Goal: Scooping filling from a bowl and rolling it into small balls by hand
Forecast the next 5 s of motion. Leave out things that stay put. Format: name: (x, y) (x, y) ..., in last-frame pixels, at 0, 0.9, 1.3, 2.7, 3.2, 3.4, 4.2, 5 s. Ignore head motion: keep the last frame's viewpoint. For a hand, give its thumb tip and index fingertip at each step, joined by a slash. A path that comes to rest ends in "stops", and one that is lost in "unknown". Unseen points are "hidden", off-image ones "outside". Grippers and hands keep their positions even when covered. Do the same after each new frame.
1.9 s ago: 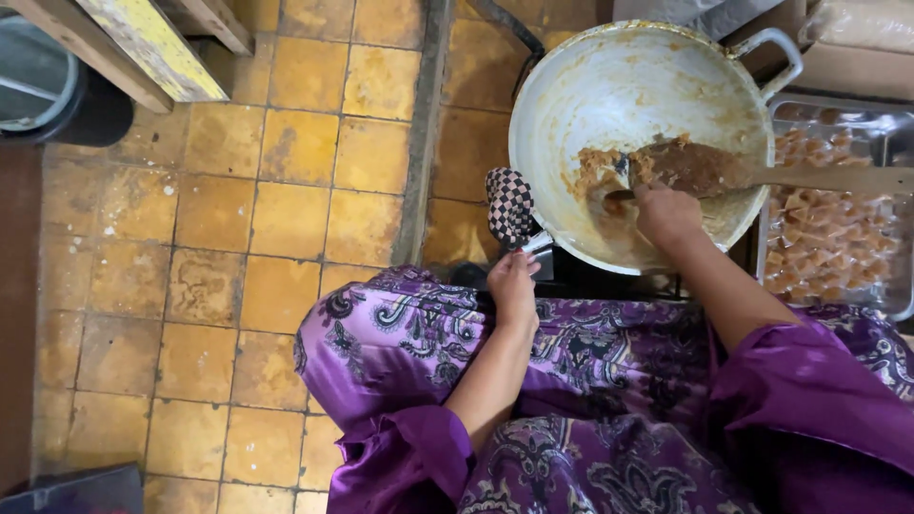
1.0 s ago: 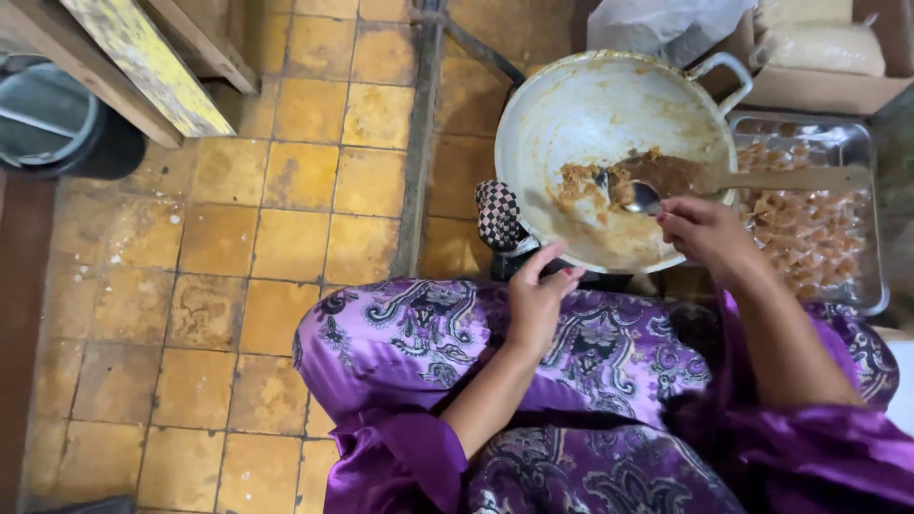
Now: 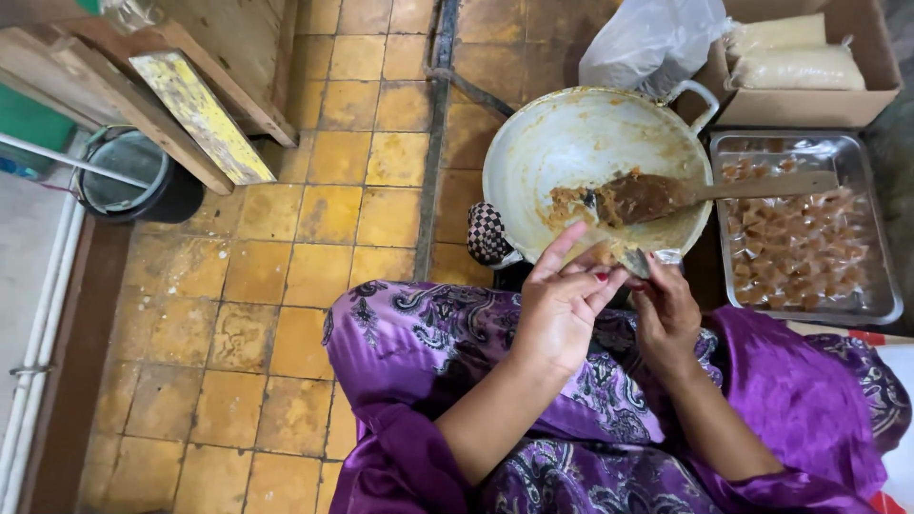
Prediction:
metal spoon: (633, 263) (632, 231) (681, 246) stops
clear plastic wrapper with filling: (603, 258) (577, 255) (594, 266) (638, 278) (650, 313) (656, 319) (638, 308) (546, 221)
left hand: (606, 275)/(584, 224) (562, 267)/(552, 232) (570, 260)/(572, 251) (624, 293)/(625, 258) (640, 324)/(651, 286) (642, 324)/(653, 288) (612, 316)/(625, 276) (522, 209)/(525, 203)
right hand: (639, 287)/(652, 258) (643, 233)/(642, 225) (616, 284)/(615, 264) (657, 288)/(667, 286) (688, 322)/(637, 239) (706, 331)/(624, 243) (657, 315)/(662, 299) (565, 204)/(554, 207)

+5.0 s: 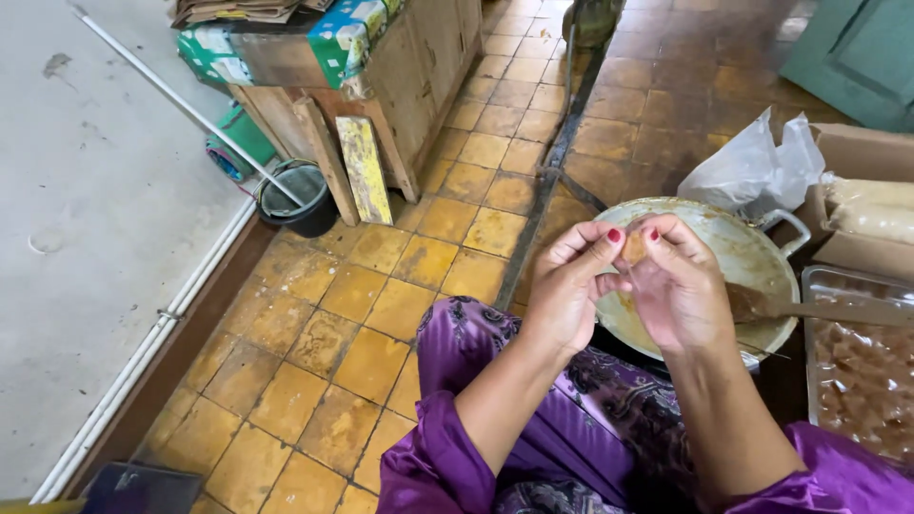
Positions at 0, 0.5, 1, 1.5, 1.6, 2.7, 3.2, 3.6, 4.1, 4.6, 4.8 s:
clear plastic wrapper with filling: (633, 247) (640, 268) (657, 284) (668, 309) (675, 311) (664, 307) (675, 314) (675, 308) (670, 298) (664, 303) (674, 308)
left hand: (617, 235)/(618, 235) (624, 257)/(632, 244) (637, 281)/(648, 260) (653, 309)/(659, 288) (658, 313)/(663, 296) (649, 312)/(656, 290) (668, 323)/(669, 304) (669, 321)/(668, 306) (661, 307)/(662, 294) (642, 301)/(655, 291) (660, 314)/(663, 301)
right hand: (650, 233)/(641, 237) (651, 281)/(656, 249) (665, 294)/(669, 272) (690, 325)/(690, 303) (692, 323)/(690, 304) (684, 317)/(687, 308) (692, 323)/(688, 314) (690, 324)/(680, 314) (686, 310)/(676, 301) (681, 307)/(680, 299) (682, 318)/(681, 309)

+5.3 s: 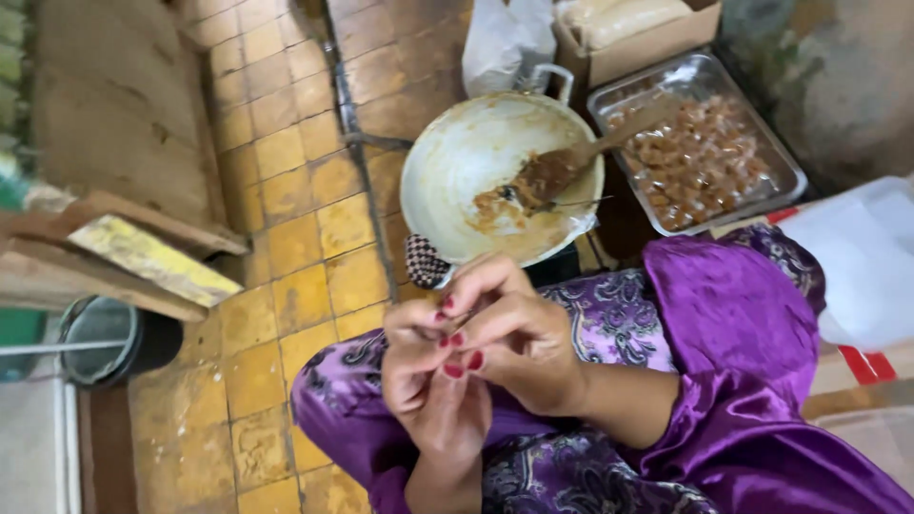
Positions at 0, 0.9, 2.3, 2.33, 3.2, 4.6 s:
metal spoon: (568, 204) (568, 204) (568, 204) (568, 204) (568, 204) (495, 187)
clear plastic wrapper with filling: hidden hidden outside outside (770, 278) hidden
left hand: (457, 359)/(443, 352) (442, 265)/(436, 248) (455, 262)/(459, 255) (464, 261)/(468, 254) (695, 329)/(696, 320) (444, 294)/(446, 305)
right hand: (463, 360)/(463, 345) (779, 103)/(789, 64) outside outside (783, 256)/(785, 238) (531, 188)/(530, 186)

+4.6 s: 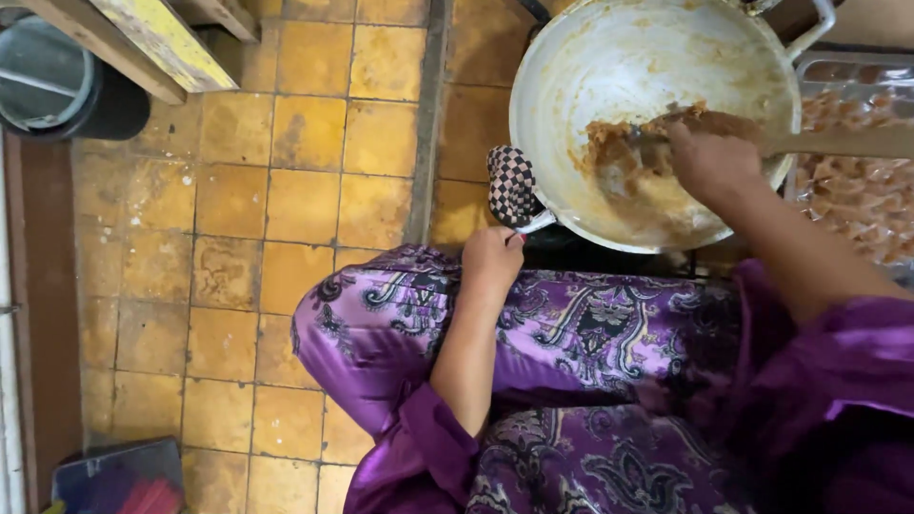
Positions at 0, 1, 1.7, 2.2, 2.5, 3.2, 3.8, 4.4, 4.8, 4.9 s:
metal spoon: (650, 138) (611, 151) (628, 150) (614, 158) (621, 164) (627, 179) (611, 185) (637, 168) (621, 187) (629, 180)
right hand: (690, 160)/(685, 154) (634, 167)/(628, 155) (642, 166)/(644, 168) (628, 172)/(629, 176) (640, 170)/(636, 173) (643, 192)/(647, 199) (633, 198)/(629, 182) (656, 187)/(654, 189) (644, 192)/(637, 191) (652, 194)/(642, 182)

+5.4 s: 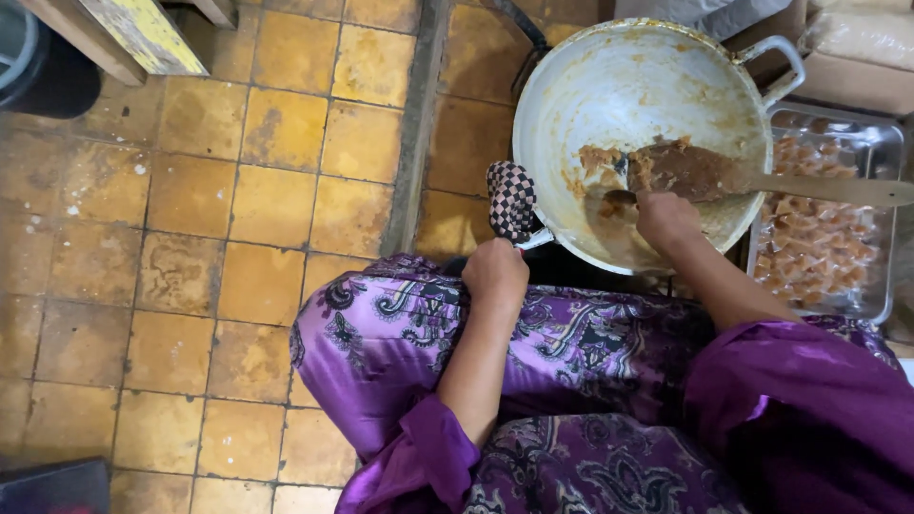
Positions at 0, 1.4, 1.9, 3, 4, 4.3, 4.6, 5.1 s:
metal spoon: (623, 197) (775, 273) (896, 336) (855, 417) (778, 378) (781, 366) (795, 370) (751, 232)
clear plastic wrapper with filling: hidden hidden hidden (864, 405) (730, 341) (735, 340) (736, 338) (678, 317)
left hand: (514, 251)/(508, 260) (675, 287)/(674, 238) (743, 332)/(763, 282) (856, 450)/(847, 349) (717, 370)/(700, 298) (719, 367)/(704, 293) (716, 364)/(707, 295) (663, 340)/(651, 278)
right hand: (638, 210)/(639, 211) (775, 315)/(777, 287) (857, 368)/(889, 343) (817, 414)/(863, 409) (799, 384)/(802, 380) (801, 373)/(809, 372) (815, 379)/(826, 374) (775, 262)/(758, 237)

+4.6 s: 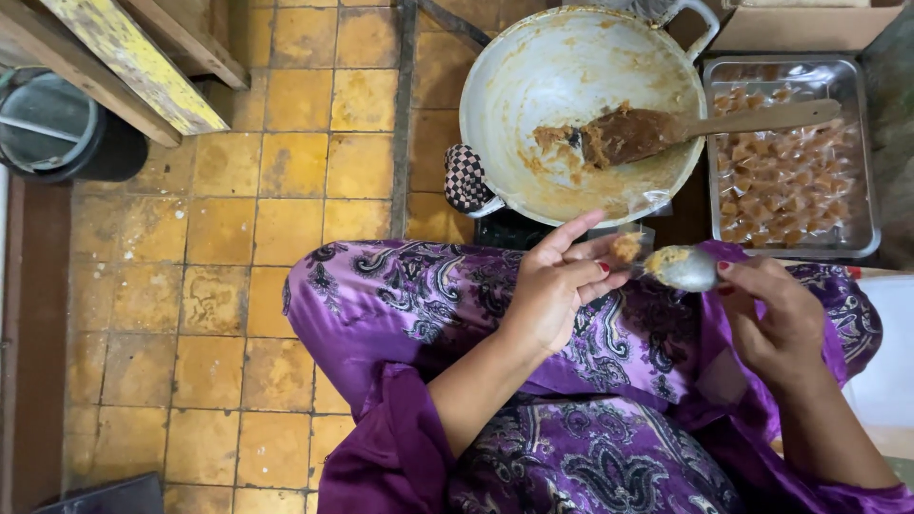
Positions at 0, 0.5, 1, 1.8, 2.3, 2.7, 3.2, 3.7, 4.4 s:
metal spoon: (688, 270) (664, 167) (633, 186) stops
clear plastic wrapper with filling: (626, 247) (579, 239) (573, 237) (610, 278) (610, 273) (593, 282) (598, 273) (592, 268) (597, 297)
left hand: (606, 270)/(602, 215) (563, 259)/(556, 212) (543, 231)/(552, 216) (587, 268)/(591, 264) (582, 258)/(590, 253) (573, 266)/(583, 250) (578, 267)/(578, 245) (568, 263)/(570, 259) (569, 281)/(573, 278)
right hand: (729, 285)/(726, 273) (700, 194)/(683, 174) (620, 246)/(597, 238) (643, 286)/(615, 262) (640, 278)/(622, 254) (617, 296)/(613, 267) (626, 272)/(622, 254) (622, 270)/(623, 254) (619, 298)/(602, 286)

